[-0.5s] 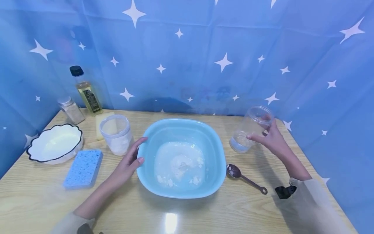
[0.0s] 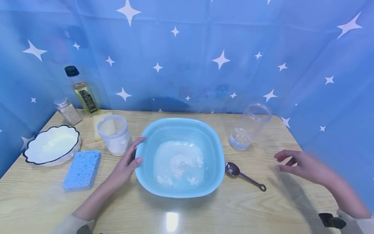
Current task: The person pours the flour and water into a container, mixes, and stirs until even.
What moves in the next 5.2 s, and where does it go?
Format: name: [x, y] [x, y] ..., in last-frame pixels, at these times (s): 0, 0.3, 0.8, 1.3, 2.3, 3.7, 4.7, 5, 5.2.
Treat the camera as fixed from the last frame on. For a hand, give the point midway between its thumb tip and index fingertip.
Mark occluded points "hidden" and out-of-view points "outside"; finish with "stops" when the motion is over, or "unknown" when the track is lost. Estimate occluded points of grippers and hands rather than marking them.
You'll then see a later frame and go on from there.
dark brown spoon: [244, 176] [244, 176] [244, 177] [244, 176] [236, 146] [190, 150] [205, 155] [205, 154] [205, 152]
right hand: [280, 163] [269, 178] [259, 186] [259, 188] [256, 159] [205, 148] [209, 146] [209, 146] [210, 144]

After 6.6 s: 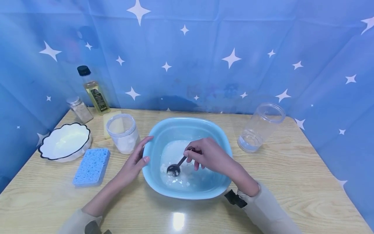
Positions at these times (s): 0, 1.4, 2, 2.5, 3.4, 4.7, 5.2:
dark brown spoon: [183, 160] [190, 143] [215, 154] [180, 157] [185, 161] [206, 151] [188, 158]
right hand: [188, 157] [203, 144] [225, 153] [195, 157] [204, 159] [220, 152] [206, 158]

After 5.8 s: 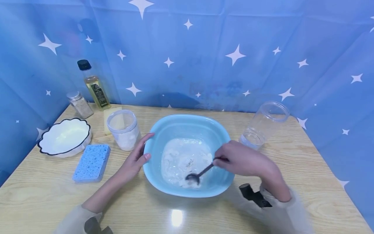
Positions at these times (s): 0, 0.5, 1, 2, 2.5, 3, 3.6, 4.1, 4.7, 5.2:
dark brown spoon: [205, 171] [214, 156] [204, 161] [212, 166] [206, 144] [200, 163] [210, 155] [201, 149] [190, 155] [209, 136]
right hand: [222, 164] [229, 156] [220, 158] [227, 160] [220, 146] [219, 156] [223, 154] [218, 148] [210, 155] [228, 141]

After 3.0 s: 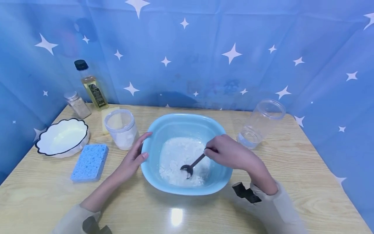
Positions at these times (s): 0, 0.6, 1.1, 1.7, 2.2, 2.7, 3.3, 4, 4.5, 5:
dark brown spoon: [198, 161] [207, 153] [199, 147] [188, 154] [206, 135] [201, 152] [207, 153] [210, 145] [213, 148] [212, 157]
right hand: [216, 154] [220, 152] [215, 146] [207, 153] [225, 139] [215, 145] [221, 145] [224, 139] [227, 144] [226, 150]

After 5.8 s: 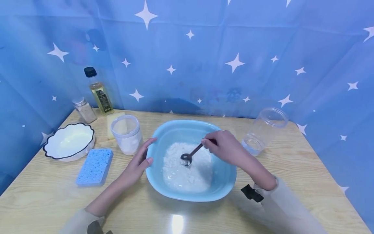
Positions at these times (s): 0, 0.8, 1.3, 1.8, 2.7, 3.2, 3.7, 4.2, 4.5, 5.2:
dark brown spoon: [196, 150] [196, 148] [199, 154] [197, 155] [192, 150] [183, 151] [200, 141] [202, 150] [196, 150] [211, 148]
right hand: [208, 146] [210, 144] [210, 155] [212, 157] [205, 149] [195, 148] [210, 138] [216, 145] [207, 146] [223, 143]

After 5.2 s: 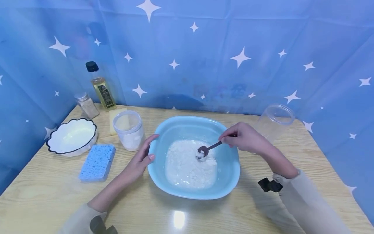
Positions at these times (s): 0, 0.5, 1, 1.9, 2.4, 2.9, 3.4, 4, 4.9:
dark brown spoon: [214, 146] [223, 151] [214, 153] [207, 163] [191, 152] [219, 145] [200, 169] [195, 154] [211, 152]
right hand: [226, 141] [233, 144] [225, 147] [218, 154] [203, 147] [227, 140] [211, 159] [207, 148] [221, 147]

